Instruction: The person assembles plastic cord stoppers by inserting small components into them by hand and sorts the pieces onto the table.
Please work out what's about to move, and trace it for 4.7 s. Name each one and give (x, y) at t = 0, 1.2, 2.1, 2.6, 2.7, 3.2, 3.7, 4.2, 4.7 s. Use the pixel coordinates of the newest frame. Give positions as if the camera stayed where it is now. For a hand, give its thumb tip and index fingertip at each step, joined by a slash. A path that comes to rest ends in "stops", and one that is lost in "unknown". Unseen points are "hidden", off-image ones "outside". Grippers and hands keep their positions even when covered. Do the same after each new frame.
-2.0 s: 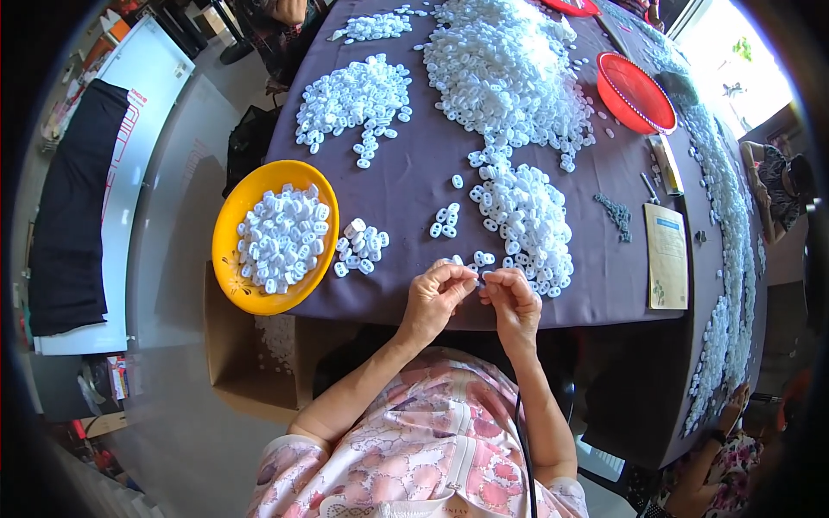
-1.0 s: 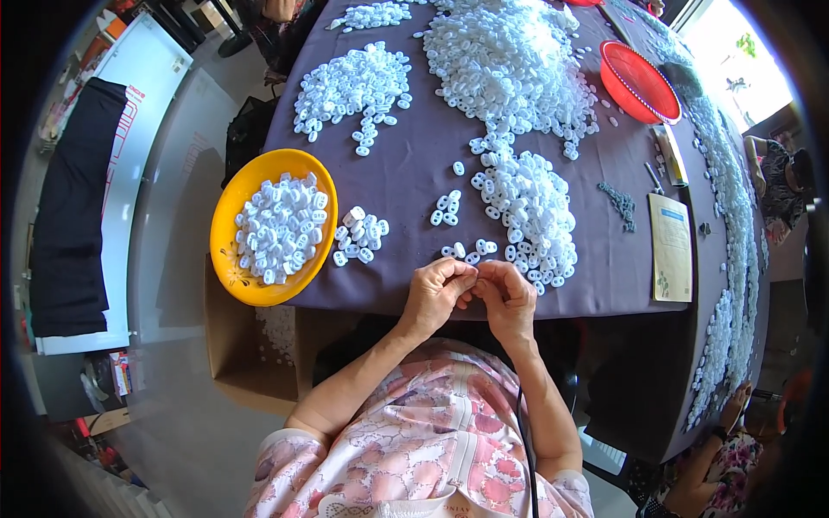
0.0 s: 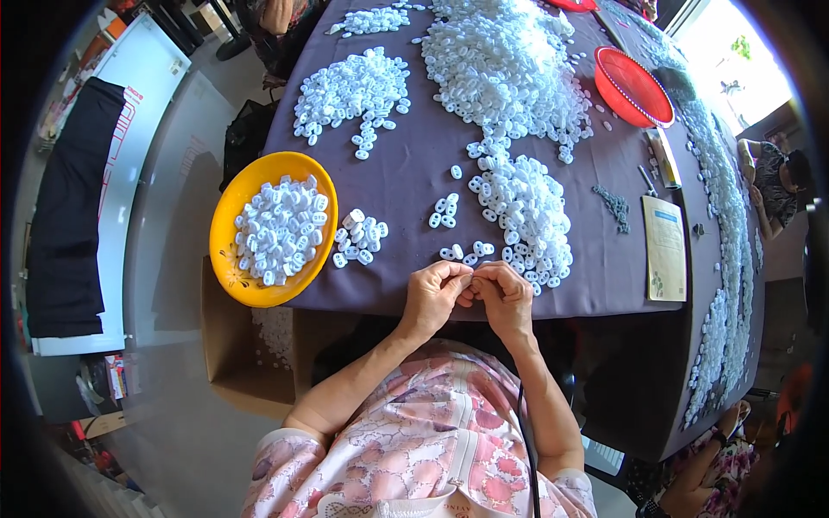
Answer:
small white plunger with spring: (473, 275) (465, 259) (471, 269) (476, 268) (477, 267) hidden hidden hidden hidden
left hand: (470, 275)/(473, 274) (462, 261)/(464, 258) (474, 269)/(474, 269) (475, 267)/(477, 270) (476, 266)/(478, 269) (476, 258)/(480, 258) (483, 265)/(488, 267) (483, 263)/(487, 273) (479, 267)/(483, 273)
right hand: (477, 280)/(477, 277) (483, 277)/(482, 266) (490, 270)/(487, 254) (485, 270)/(483, 256) (483, 270)/(482, 259) (479, 273)/(484, 251) (487, 285)/(488, 258) (481, 279)/(484, 259) (479, 283)/(483, 266)

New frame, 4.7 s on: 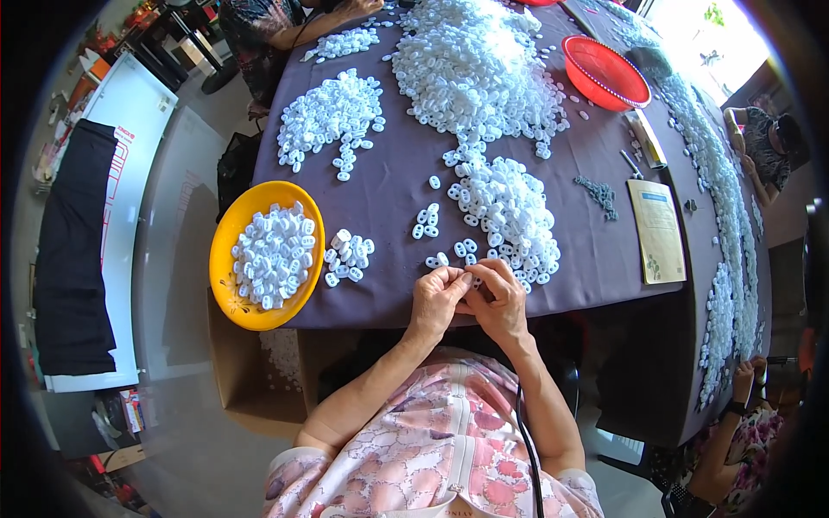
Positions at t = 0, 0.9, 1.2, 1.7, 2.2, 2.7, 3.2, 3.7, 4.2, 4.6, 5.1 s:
white oval cord stopper shell: (474, 280) (472, 284) (472, 285) (470, 286) (469, 282) (471, 285) (371, 247) hidden hidden hidden hidden
handful of white assembled cord stoppers: (348, 255) (348, 255) (348, 255) (348, 255) (348, 255) (348, 255) (348, 255) (359, 241) (374, 245) (369, 236) (316, 216)
left hand: (468, 272)/(473, 277) (465, 276)/(468, 282) (464, 278)/(466, 287) (465, 280)/(468, 287) (462, 276)/(469, 282) (469, 278)/(472, 282) (393, 264)/(386, 263) (380, 245)/(372, 245) (404, 250)/(377, 228) (386, 228)/(381, 228) (332, 199)/(326, 201)

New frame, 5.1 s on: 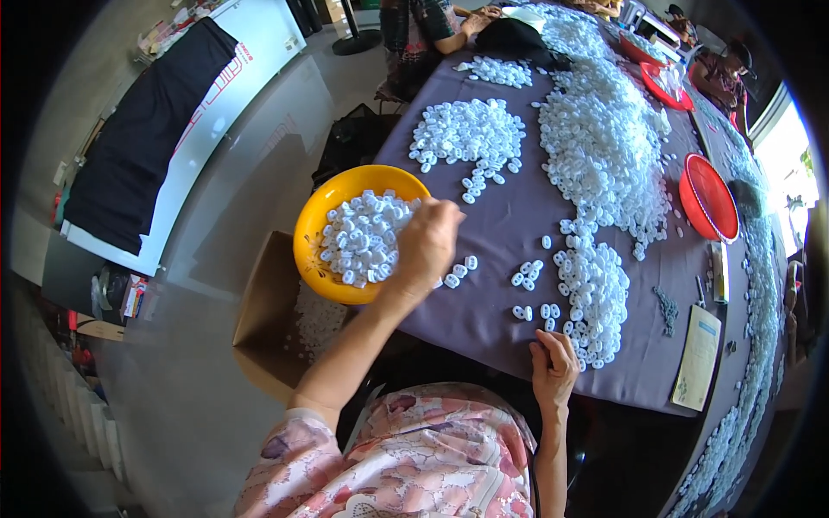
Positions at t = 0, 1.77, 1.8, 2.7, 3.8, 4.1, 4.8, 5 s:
few white assembled cord stoppers: (456, 273) (464, 250) (456, 244) hidden hidden hidden hidden hidden
left hand: (459, 216)/(454, 215) (482, 239)/(470, 242) (481, 233)/(467, 238) (441, 294)/(450, 277) (400, 256)/(400, 234) (442, 303)/(446, 296) (516, 324)/(519, 317) unknown
right hand: (537, 347)/(541, 334) (539, 345)/(542, 335) (539, 345)/(543, 335) (541, 343)/(542, 333) (541, 343)/(543, 333) (535, 344)/(539, 334) (553, 351)/(556, 342) (633, 335)/(636, 329)

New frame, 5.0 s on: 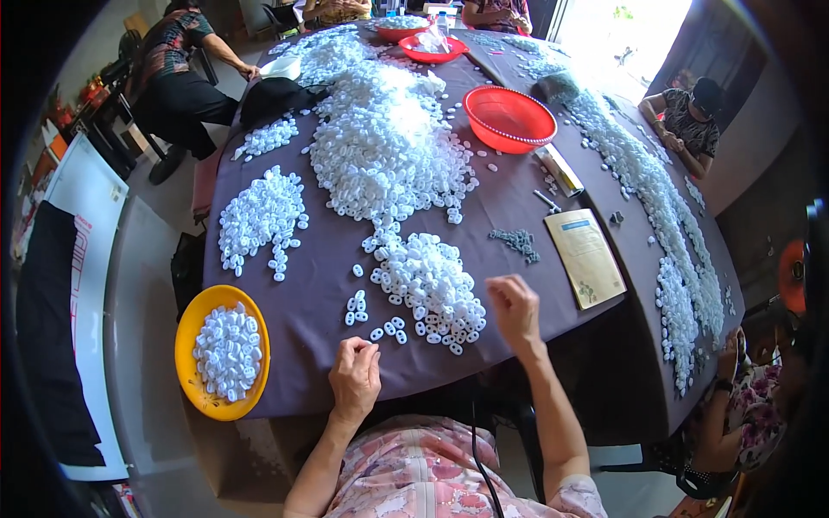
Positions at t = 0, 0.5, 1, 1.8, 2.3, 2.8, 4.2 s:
pinch of small metal springs: hidden (523, 244) (523, 242) (521, 257) (515, 272) (514, 274) (417, 358)
bunch of white oval stopper shells: hidden hidden hidden (393, 293) (393, 293) (386, 298) (377, 321)
right hand: (493, 288)/(491, 283) (516, 248)/(516, 246) (517, 246)/(521, 246) (518, 263)/(515, 259) (518, 276)/(514, 270) (517, 278)/(513, 271) (418, 360)/(417, 361)

